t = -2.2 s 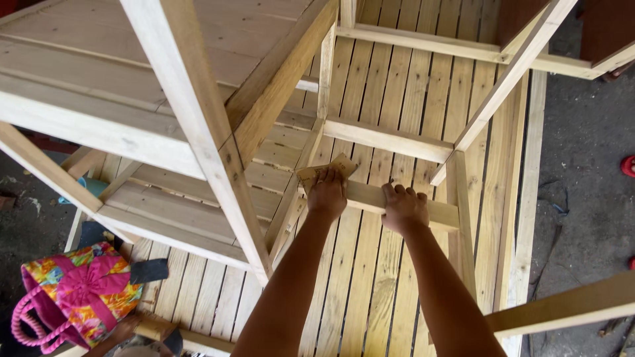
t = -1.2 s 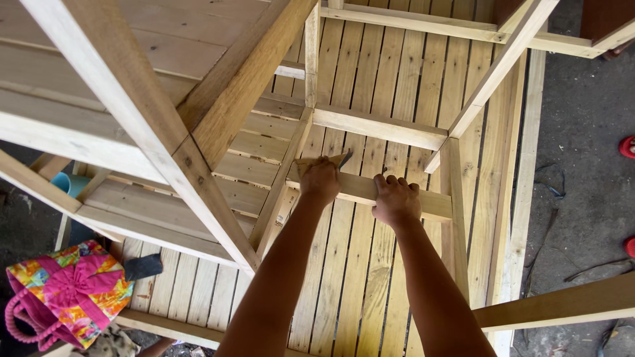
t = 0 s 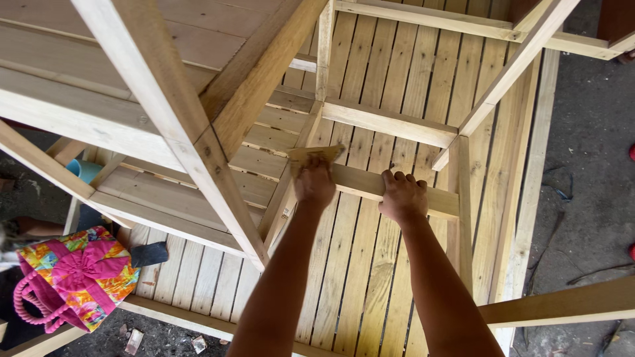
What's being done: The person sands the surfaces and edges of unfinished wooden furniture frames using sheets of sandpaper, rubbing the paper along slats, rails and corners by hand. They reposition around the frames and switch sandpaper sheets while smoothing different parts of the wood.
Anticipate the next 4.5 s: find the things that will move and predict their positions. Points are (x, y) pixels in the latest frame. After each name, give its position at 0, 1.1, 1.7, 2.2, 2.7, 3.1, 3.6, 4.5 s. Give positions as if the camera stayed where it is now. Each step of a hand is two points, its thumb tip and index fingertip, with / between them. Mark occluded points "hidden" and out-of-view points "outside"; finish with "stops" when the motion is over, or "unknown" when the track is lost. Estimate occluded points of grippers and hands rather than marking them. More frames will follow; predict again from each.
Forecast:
sandpaper sheet, black with tan backing: (316, 157) (362, 171) (385, 185) (431, 186) (415, 209) (405, 215) (396, 219) (389, 217)
left hand: (331, 159)/(325, 154) (370, 182)/(366, 164) (372, 172)/(382, 172) (366, 211)/(368, 165) (351, 207)/(353, 184) (351, 209)/(352, 186) (352, 209)/(358, 178) (354, 209)/(355, 182)
right hand: (388, 203)/(388, 180) (391, 203)/(390, 172) (409, 199)/(403, 178) (423, 208)/(436, 178) (391, 226)/(405, 189) (387, 229)/(401, 196) (376, 231)/(391, 197) (370, 232)/(387, 199)

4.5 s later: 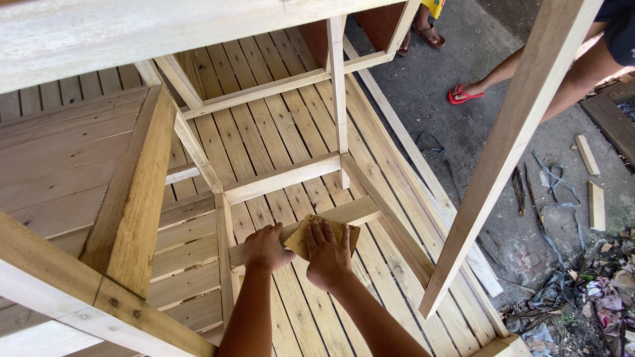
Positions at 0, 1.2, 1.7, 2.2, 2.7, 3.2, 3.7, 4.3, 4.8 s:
sandpaper sheet, black with tan backing: (322, 238) (321, 229) (321, 229) (331, 225) (321, 236) (308, 238) (332, 220) (353, 270) (351, 267)
left hand: (293, 253)/(279, 231) (290, 255)/(277, 228) (292, 255)/(278, 229) (292, 254)/(279, 230) (293, 254)/(278, 230) (291, 255)/(278, 232) (292, 252)/(278, 228) (339, 255)/(328, 237) (337, 242)/(347, 245)
right hand: (316, 261)/(311, 225) (316, 252)/(313, 220) (314, 251)/(309, 220) (333, 244)/(324, 215) (328, 254)/(309, 222) (317, 249)/(297, 221) (335, 242)/(323, 211) (364, 279)/(359, 267) (382, 281)/(375, 274)

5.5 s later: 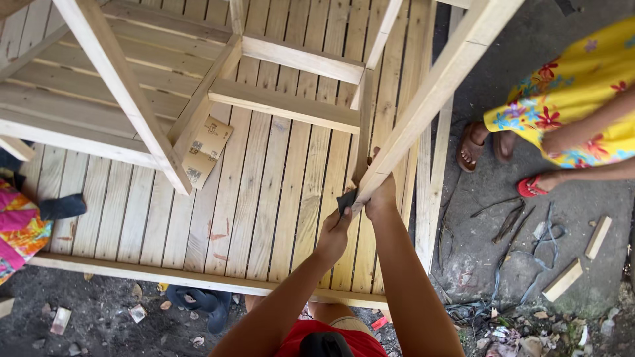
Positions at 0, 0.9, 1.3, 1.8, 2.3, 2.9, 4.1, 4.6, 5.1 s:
sandpaper sheet, black with tan backing: (347, 200) (358, 140) (355, 139) (352, 145) (355, 142) (357, 160) (356, 169) (355, 157) (354, 154)
left hand: (350, 200)/(358, 187) (361, 143)/(370, 152) (361, 140)/(367, 154) (357, 142)/(365, 156) (358, 143)/(364, 154) (360, 170)/(363, 186) (356, 175)/(362, 183) (360, 158)/(362, 175) (358, 158)/(360, 175)
right hand: (376, 158)/(372, 146) (373, 144)/(367, 145) (373, 142)/(370, 142) (371, 137)/(370, 137) (373, 140)/(372, 142) (374, 135)/(365, 139) (371, 129)/(364, 131) stops

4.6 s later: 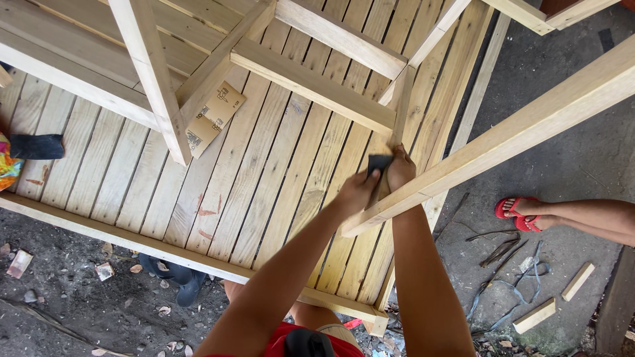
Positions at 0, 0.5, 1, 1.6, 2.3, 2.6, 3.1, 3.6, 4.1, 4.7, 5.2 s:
sandpaper sheet, black with tan backing: (379, 163) (378, 159) (372, 174) (369, 189) (380, 143) (373, 177) (369, 200) (370, 202) (374, 197) (377, 165) (378, 161)
left hand: (384, 166)/(381, 183) (383, 165)/(379, 183) (377, 181)/(377, 198) (373, 190)/(374, 192) (386, 143)/(389, 151) (380, 176)/(380, 180) (376, 202)/(373, 214) (376, 204)/(381, 202) (378, 199)/(381, 202) (382, 167)/(383, 180) (382, 162)/(383, 174)

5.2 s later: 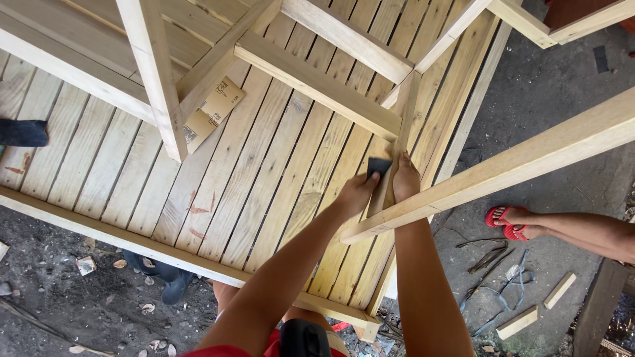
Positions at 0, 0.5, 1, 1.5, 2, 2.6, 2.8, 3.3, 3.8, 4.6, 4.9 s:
sandpaper sheet, black with tan backing: (378, 167) (368, 205) (354, 221) (411, 256) (413, 235) (461, 251) (473, 242) (449, 228) (385, 160) (369, 138) (375, 145)
left hand: (383, 169)/(382, 180) (365, 212)/(366, 213) (339, 195)/(348, 192) (371, 200)/(373, 182) (422, 182)/(403, 146) (385, 158)/(364, 136) (390, 198)/(365, 179) (374, 218)/(351, 199) (344, 165)/(329, 143) (385, 142)/(368, 141) (386, 146)/(370, 145)
right hand: (406, 145)/(399, 144) (404, 141)/(395, 138) (423, 213)/(390, 215) (424, 254)/(416, 247) (429, 228)/(418, 223) (479, 242)/(466, 233) (491, 235)/(478, 220) (458, 226)/(446, 217) (383, 162)/(378, 151) (342, 178)/(331, 160) (352, 185)/(343, 169)

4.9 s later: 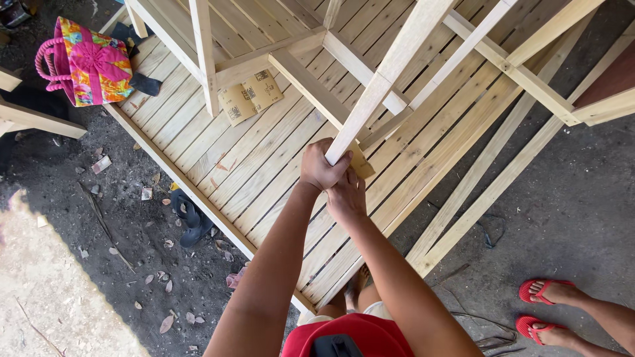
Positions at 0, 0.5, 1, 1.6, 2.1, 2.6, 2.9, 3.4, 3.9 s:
sandpaper sheet, black with tan backing: (359, 163) (359, 160) (352, 160) (340, 150) (340, 161) stops
left hand: (351, 157)/(343, 154) (350, 155)/(344, 151) (345, 156)/(333, 156) (311, 166)/(306, 160) (325, 173)/(314, 168) stops
right hand: (330, 190)/(327, 173) (330, 189)/(324, 171) (328, 186)/(318, 168) (336, 175)/(328, 158) (323, 189)/(323, 180) stops

